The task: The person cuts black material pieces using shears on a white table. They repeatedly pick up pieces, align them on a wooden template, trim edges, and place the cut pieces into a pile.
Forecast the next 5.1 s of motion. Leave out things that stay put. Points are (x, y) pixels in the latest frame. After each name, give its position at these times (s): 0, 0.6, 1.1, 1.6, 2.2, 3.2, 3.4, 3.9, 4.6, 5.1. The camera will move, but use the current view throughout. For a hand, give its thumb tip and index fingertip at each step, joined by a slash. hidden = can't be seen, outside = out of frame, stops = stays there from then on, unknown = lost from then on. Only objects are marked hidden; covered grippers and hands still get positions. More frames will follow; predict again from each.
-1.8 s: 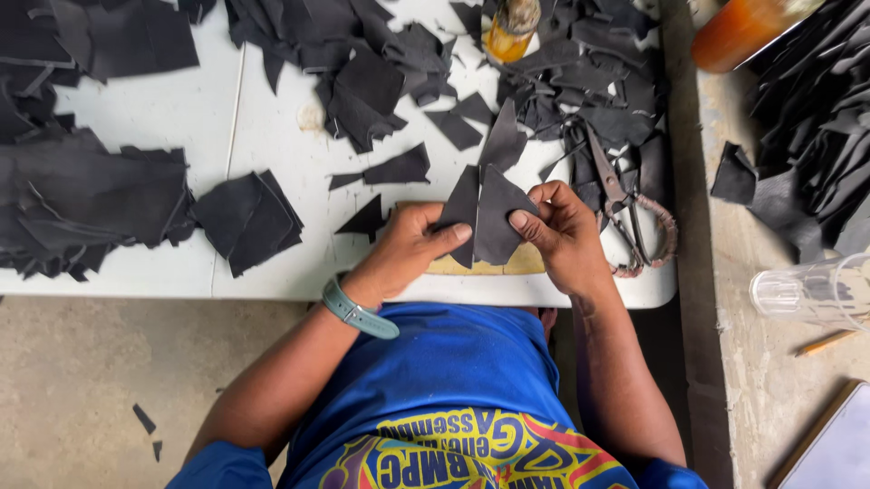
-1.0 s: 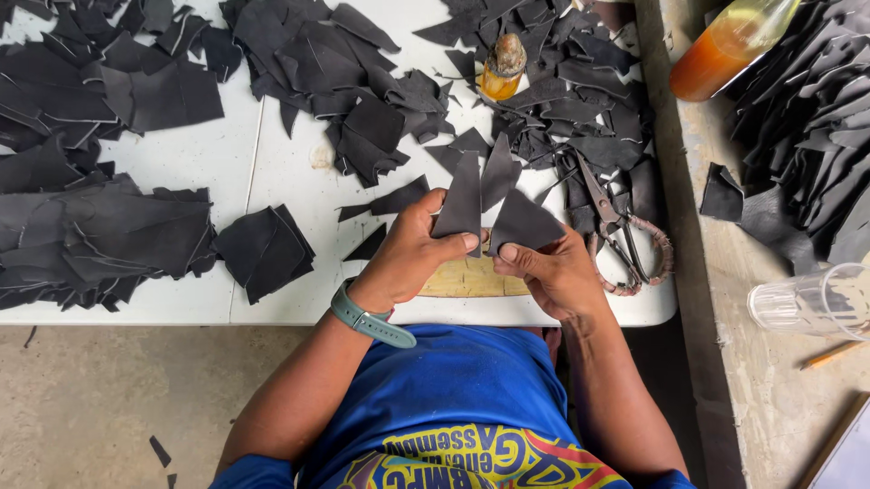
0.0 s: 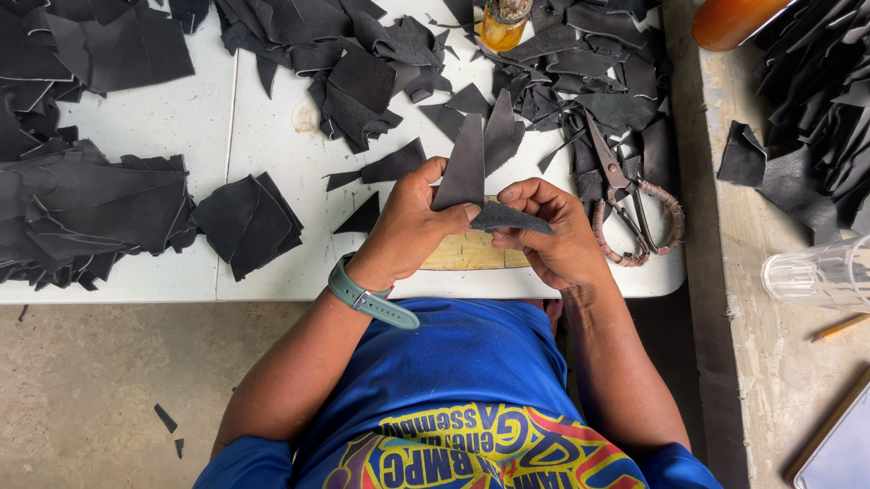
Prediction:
narrow triangular black leather piece: (464, 168) (461, 170) (459, 173) (458, 170) (465, 186) (463, 185) (469, 175) (476, 184) (468, 186) (467, 188)
wide angular black leather piece: (507, 219) (508, 231) (497, 227) (485, 225) (517, 191) (508, 211) (493, 205) (525, 185) (519, 185) (514, 188)
left hand: (478, 211)/(473, 184) (478, 216)/(475, 183) (479, 215)/(470, 188) (479, 211)/(470, 184) (466, 208)/(472, 192) (471, 221)/(466, 196) (476, 227)/(466, 202) (482, 213)/(484, 198) (477, 206)/(476, 186) (476, 207)/(473, 188)
right hand: (500, 233)/(504, 201) (496, 233)/(500, 200) (494, 230)/(496, 205) (490, 221)/(490, 204) (504, 219)/(498, 195) (490, 232)/(492, 200) (483, 235)/(489, 203) (515, 207)/(508, 193) (502, 213)/(500, 184) (496, 216)/(493, 193)

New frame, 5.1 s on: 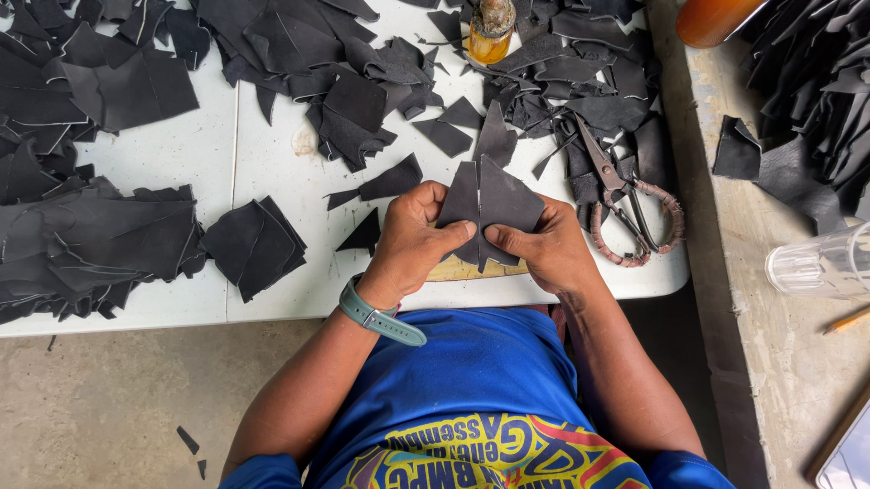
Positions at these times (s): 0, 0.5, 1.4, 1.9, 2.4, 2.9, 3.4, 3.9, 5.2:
narrow triangular black leather piece: (461, 208) (468, 227) (451, 234) (455, 241) (448, 259) (448, 260) (452, 259) (450, 263) (449, 248)
wide angular black leather piece: (507, 205) (510, 224) (494, 237) (494, 243) (496, 260) (493, 259) (489, 261) (494, 264) (476, 233)
left hand: (470, 226)/(466, 207) (468, 243)/(469, 208) (458, 216)/(466, 197) (463, 223)/(464, 191) (461, 211)/(468, 208) (462, 212)/(469, 215) (464, 216)/(464, 218) (456, 228)/(458, 199) (449, 235)/(449, 212)
right hand: (490, 233)/(487, 211) (496, 239)/(489, 217) (487, 223)/(487, 210) (484, 228)/(488, 218) (485, 229)/(486, 222) (486, 221)/(483, 214) (484, 218)/(485, 216) (483, 227)/(480, 218) (496, 283)/(491, 254)

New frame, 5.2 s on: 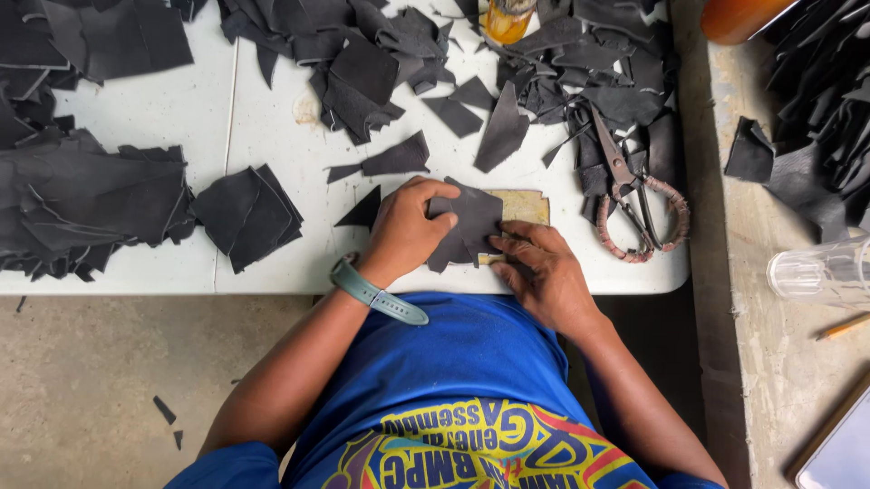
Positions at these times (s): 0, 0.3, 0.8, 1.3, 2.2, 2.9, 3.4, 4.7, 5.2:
narrow triangular black leather piece: (450, 231) (449, 237) (450, 241) (453, 240) (458, 254) (440, 139) (451, 73) (501, 130) (513, 157)
wide angular black leather piece: (478, 217) (478, 225) (479, 227) (483, 226) (484, 229) (469, 113) (497, 45) (537, 111) (550, 142)
shears with wrapped handles: (627, 185) (627, 185) (627, 185) (627, 185) (627, 185) (663, 157) (589, 201) (566, 203) (577, 204)
left hand: (451, 218)/(452, 194) (446, 251)/(454, 198) (443, 265)/(446, 206) (444, 267)/(449, 214) (469, 241)/(464, 190) (428, 141)/(421, 135) (451, 39)/(430, 0) (505, 104)/(507, 59) (524, 134)/(527, 96)
right hand: (497, 269)/(493, 240) (513, 273)/(491, 255) (514, 286)/(488, 257) (516, 287)/(490, 265) (517, 293)/(492, 270) (650, 211)/(655, 185) (561, 241)/(560, 232) (534, 214)/(540, 218) (544, 213)/(544, 230)

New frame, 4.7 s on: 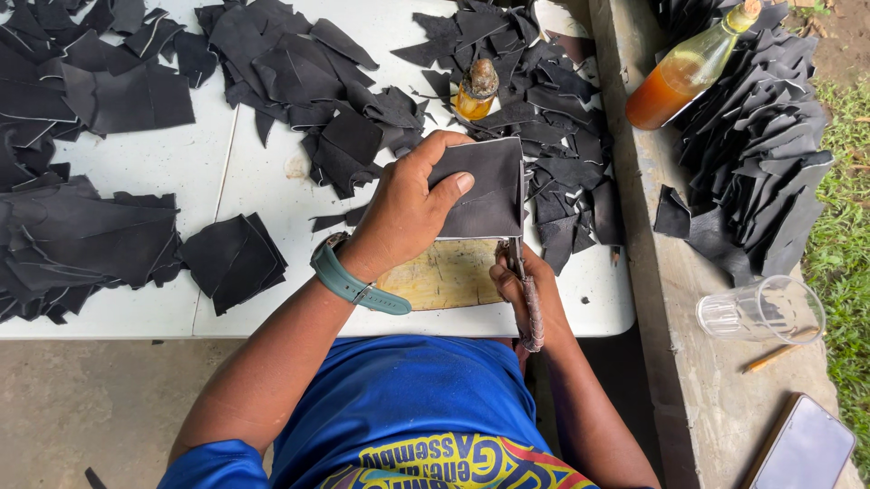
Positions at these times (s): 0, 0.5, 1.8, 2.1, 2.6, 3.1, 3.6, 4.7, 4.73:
narrow triangular black leather piece: (465, 197) (473, 219) (420, 279) (424, 271) (435, 275) (227, 247) (223, 257) stops
wide angular black leather piece: (493, 183) (503, 207) (443, 274) (446, 265) (456, 264) (251, 236) (245, 248) stops
shears with wrapped handles: (519, 258) (528, 260) (557, 264) stops
tapered black leather strip: (359, 215) (359, 215) (359, 215) (359, 215) (359, 215) (359, 215) (359, 215) (392, 255) (394, 255)
left hand: (468, 177)/(469, 144) (483, 201)/(485, 172) (415, 290)/(401, 241) (419, 300)/(416, 254) (429, 268)/(417, 243) (230, 270)/(190, 241) (365, 243)/(353, 221) (372, 240)/(356, 203) (372, 242)/(358, 206)
right hand: (493, 268)/(498, 272) (502, 268)/(502, 282) (463, 306)/(469, 274) (464, 293)/(467, 269) (457, 296)/(469, 265) (457, 301)/(470, 267) (463, 312)/(472, 274) stops

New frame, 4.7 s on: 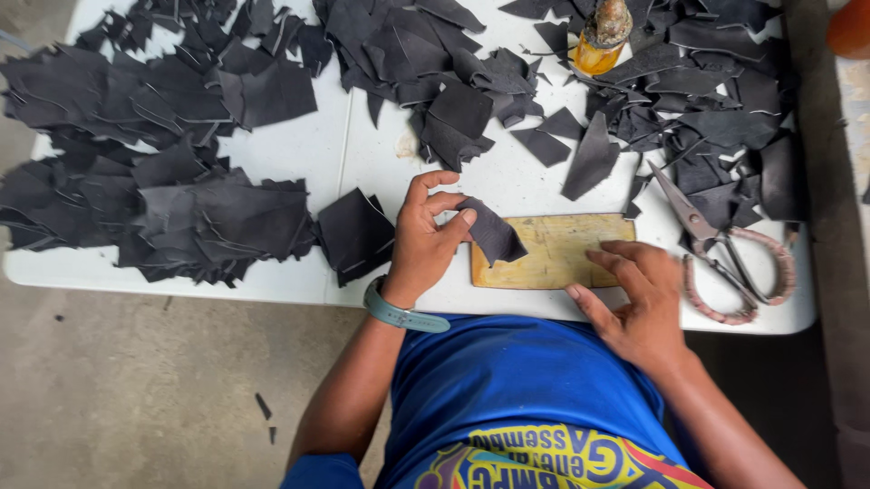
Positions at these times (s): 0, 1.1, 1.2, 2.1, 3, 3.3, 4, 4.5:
tapered black leather strip: (492, 231) (390, 267) (391, 263) (448, 234) (456, 237) stops
small four-sided black leather piece: (541, 147) (541, 147) (541, 147) (501, 234) (499, 240) (500, 244) (503, 238) (502, 246)
left hand: (473, 216)/(458, 179) (412, 272)/(409, 240) (415, 265)/(408, 243) (469, 254)/(468, 212) (474, 259)/(471, 215) stops
right hand: (567, 291)/(584, 255) (544, 232)/(542, 217) (541, 201)/(542, 185) (514, 234)/(507, 225) (513, 238)/(509, 229) (514, 243)/(509, 234) (518, 237)/(513, 227) (515, 245)/(510, 236)

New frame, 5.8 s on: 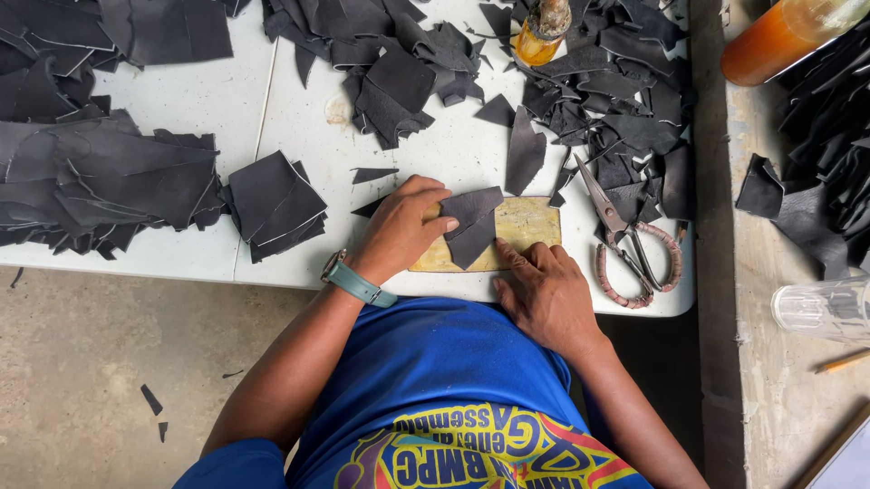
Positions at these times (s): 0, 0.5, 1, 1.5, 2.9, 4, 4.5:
tapered black leather strip: (470, 205) (477, 215) (477, 211) (493, 170) (455, 154) stops
small four-sided black leather piece: (470, 240) (470, 240) (470, 240) (534, 270) (528, 236) (496, 235) (481, 228)
small black leather triangle: (496, 110) (496, 110) (496, 110) (496, 110) (500, 215) (482, 231) (463, 209)
left hand: (454, 224)/(448, 195) (457, 195)/(458, 177) (466, 210)/(460, 200) (478, 165)/(472, 160) (485, 218)/(486, 206) (467, 233)/(471, 229) (438, 234)/(435, 222)
right hand: (499, 285)/(501, 239) (502, 283)/(508, 253) (506, 283)/(509, 258) (522, 274)/(526, 268) (526, 240)/(531, 206) (512, 235)/(508, 208) (474, 198)/(467, 182)

